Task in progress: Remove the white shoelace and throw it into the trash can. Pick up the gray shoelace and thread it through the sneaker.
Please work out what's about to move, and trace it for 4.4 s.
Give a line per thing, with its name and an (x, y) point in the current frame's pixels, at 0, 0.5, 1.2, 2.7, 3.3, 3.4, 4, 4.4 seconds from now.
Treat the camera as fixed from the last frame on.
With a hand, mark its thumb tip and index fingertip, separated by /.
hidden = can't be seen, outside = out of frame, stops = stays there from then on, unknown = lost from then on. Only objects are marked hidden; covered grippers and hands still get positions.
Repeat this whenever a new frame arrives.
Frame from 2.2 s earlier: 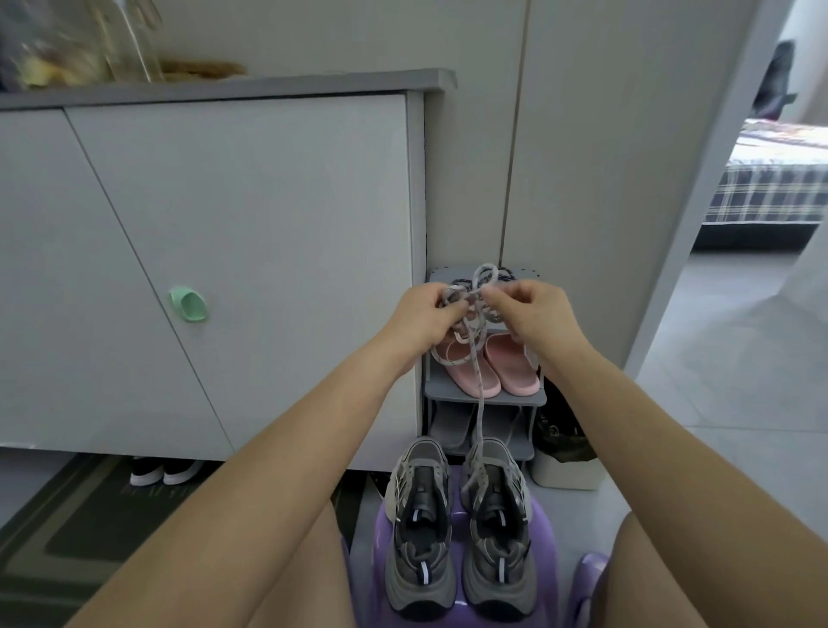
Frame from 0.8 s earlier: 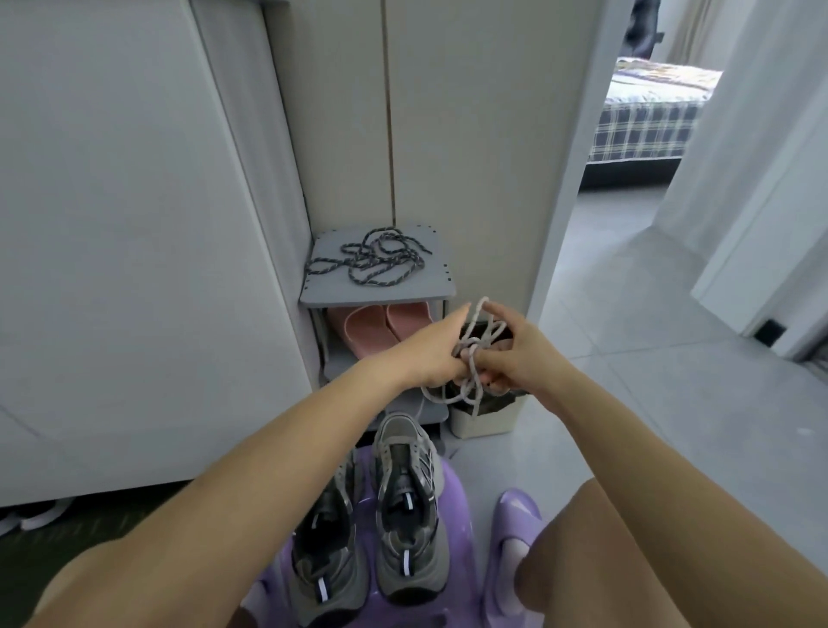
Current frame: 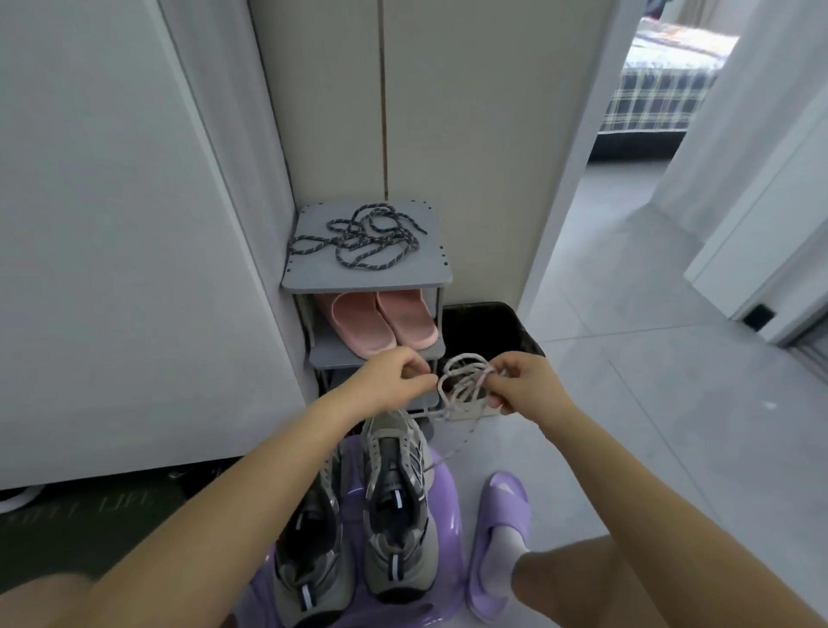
white shoelace: (466, 382) (496, 306) (475, 301) hidden hidden hidden hidden hidden
gray patterned shoelace: (374, 237) (374, 237) (374, 237) (357, 227) (345, 131) (339, 131) (367, 294) (312, 274)
left hand: (437, 377)/(430, 375) (453, 320)/(455, 317) (327, 342)/(334, 338) (355, 226)/(351, 210) (246, 73)/(259, 94) (200, 52)/(219, 75) (366, 282)/(369, 295) (260, 242)/(245, 280)
right hand: (486, 381)/(487, 382) (505, 296)/(511, 295) (487, 237)/(499, 216) (363, 203)/(359, 202) (444, 181)/(439, 185) (454, 189)/(451, 197) (336, 343)/(334, 328) (395, 284)/(400, 300)

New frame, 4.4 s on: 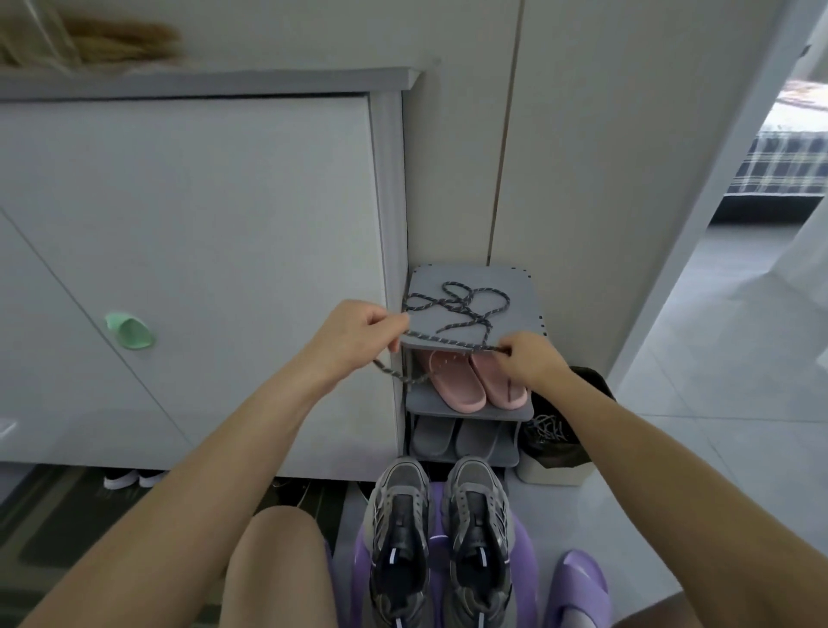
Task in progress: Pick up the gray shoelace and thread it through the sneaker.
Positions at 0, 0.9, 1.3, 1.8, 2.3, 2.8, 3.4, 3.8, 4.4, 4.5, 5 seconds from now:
gray patterned shoelace: (433, 339) (404, 369) (393, 389) (402, 409) (442, 397) (436, 415) (432, 438) (415, 472) (401, 465) stops
left hand: (409, 319)/(398, 350) (366, 407)/(344, 424) (368, 391)/(367, 404) (412, 381)/(416, 380) (433, 397)/(439, 416) (418, 406)/(426, 422) (424, 441)/(425, 443) (400, 475)/(405, 475) (399, 500)/(404, 501) (400, 504)/(406, 500) (407, 491)/(402, 485)
right hand: (498, 352)/(503, 368) (496, 306)/(491, 308) (480, 302)/(480, 311) (466, 378)/(467, 385) (458, 399)/(457, 395) (467, 434)/(473, 417) (445, 434)/(435, 432) (429, 470)/(428, 465) (420, 475)/(418, 477) (417, 475)/(416, 477) (419, 483)/(419, 483)

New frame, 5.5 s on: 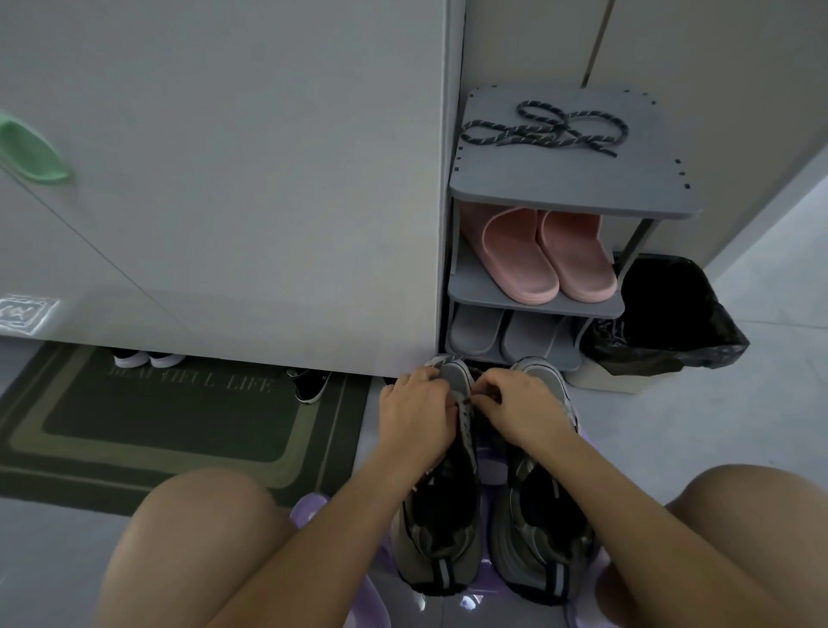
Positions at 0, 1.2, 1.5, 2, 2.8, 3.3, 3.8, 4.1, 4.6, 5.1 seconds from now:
gray patterned shoelace: (453, 369) (430, 372) (447, 390) (389, 383) (436, 384) (386, 382) (400, 409) (440, 397) (428, 399) (395, 410)
left hand: (451, 392)/(447, 391) (413, 386)/(408, 375) (442, 402)/(438, 416) (331, 362)/(331, 367) (427, 389)/(425, 401) (324, 361)/(324, 362) (369, 390)/(370, 390) (438, 399)/(441, 395) (409, 393)/(401, 410) (361, 405)/(350, 421)
right hand: (473, 396)/(473, 390) (474, 428)/(471, 420) (472, 428)/(472, 423) (473, 425)/(474, 396) (471, 424)/(467, 400) (471, 425)/(472, 389) (472, 425)/(470, 416) stops

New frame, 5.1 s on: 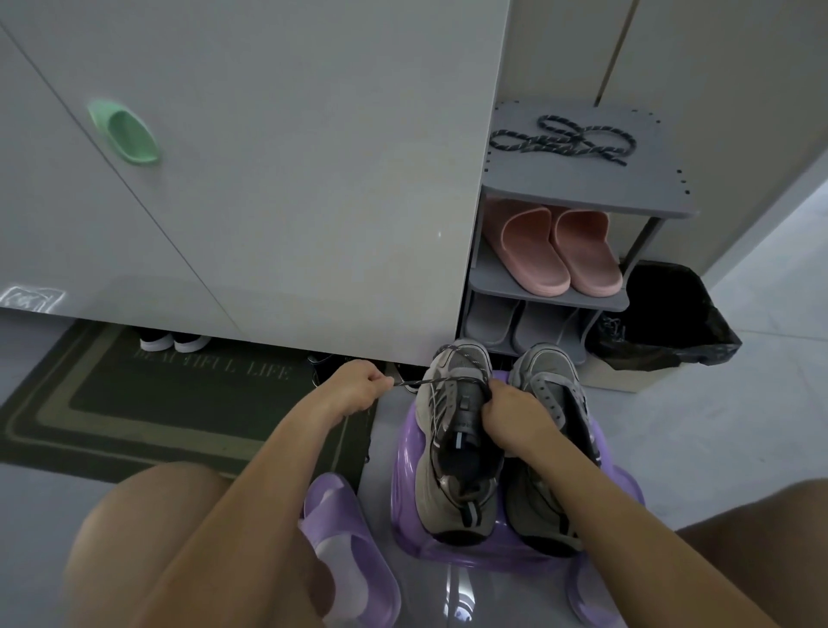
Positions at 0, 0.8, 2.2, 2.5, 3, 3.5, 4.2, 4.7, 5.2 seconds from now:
gray patterned shoelace: (423, 382) (447, 372) (438, 365) (427, 298) (424, 269) (428, 361) (431, 384) (439, 364) (444, 366)
left hand: (392, 377)/(382, 390) (447, 382)/(449, 361) (434, 375)/(428, 378) (428, 298)/(427, 304) (422, 367)/(418, 385) (436, 362)/(429, 363) (425, 352)/(426, 360) (436, 347)/(432, 368) (442, 357)/(434, 372)
right hand: (490, 399)/(490, 390) (494, 398)/(490, 386) (441, 367)/(447, 367) (427, 290)/(427, 288) (427, 242)/(421, 220) (438, 372)/(453, 376) (449, 373)/(452, 375) (457, 367)/(459, 373) (464, 375)/(467, 380)

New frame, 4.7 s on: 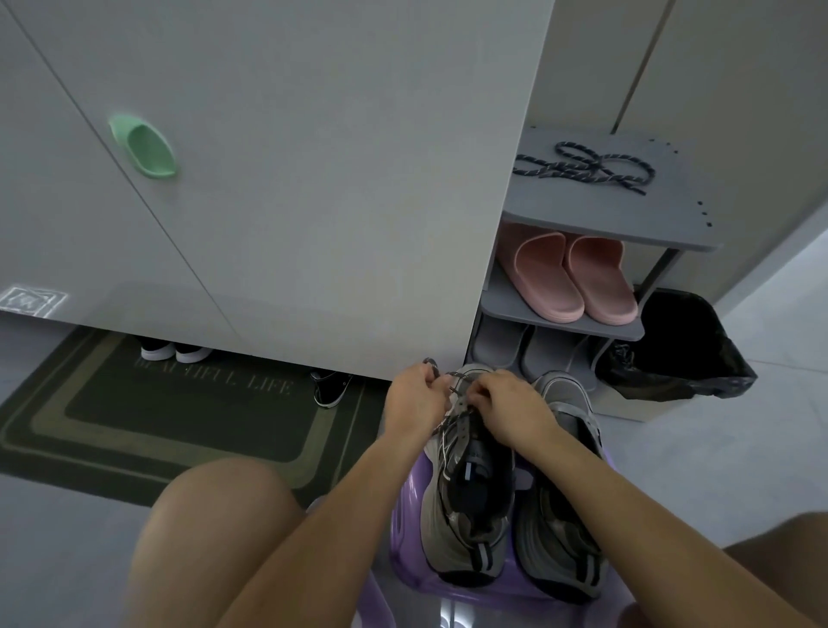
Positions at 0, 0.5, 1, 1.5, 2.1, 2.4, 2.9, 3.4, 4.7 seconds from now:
gray patterned shoelace: (449, 390) (454, 392) (459, 393) (463, 393) (457, 395) (456, 397) (501, 402) (453, 389) (514, 404)
left hand: (447, 372)/(442, 393) (452, 382)/(443, 398) (453, 385)/(440, 400) (470, 393)/(442, 405) (463, 412)/(461, 410) (460, 411)/(463, 404) (464, 406)/(467, 401) (464, 414)/(462, 407) (468, 412)/(462, 415)
right hand: (468, 394)/(469, 399) (475, 402)/(477, 407) (474, 403)/(473, 402) (482, 394)/(477, 395) (475, 401)/(477, 402) (468, 408)/(475, 411) (589, 401)/(602, 410) (481, 399)/(482, 386) (568, 391)/(579, 386)

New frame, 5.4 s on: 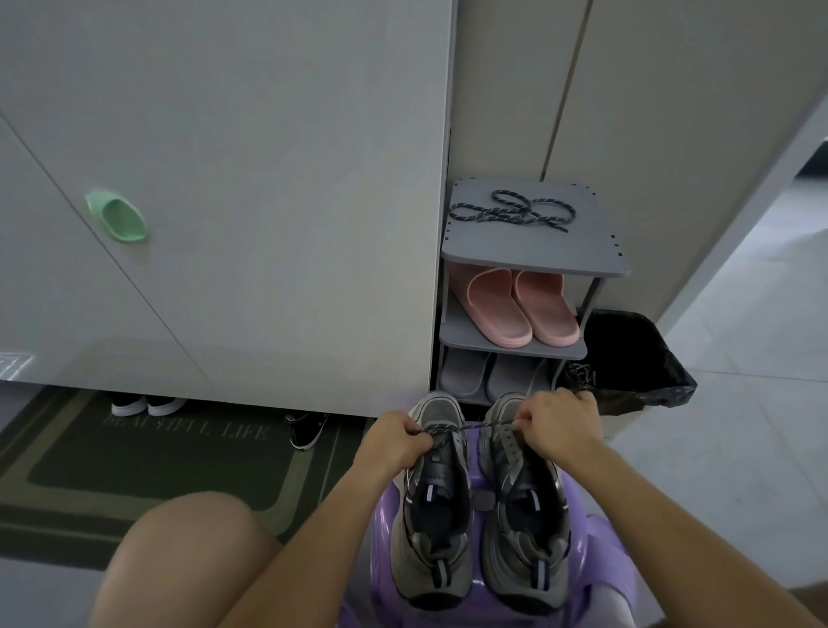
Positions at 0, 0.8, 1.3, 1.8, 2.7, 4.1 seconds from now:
gray patterned shoelace: (472, 426) (513, 399) (490, 403) (464, 426) (465, 430) (458, 438)
left hand: (428, 438)/(422, 442) (418, 417)/(412, 432) (472, 418)/(479, 423) (462, 427)/(451, 439) (467, 429)/(460, 438) (438, 437)/(449, 445)
right hand: (515, 410)/(515, 412) (536, 383)/(536, 379) (518, 368)/(502, 370) (478, 463)/(470, 423) (469, 435)/(466, 431) (457, 446)/(471, 458)

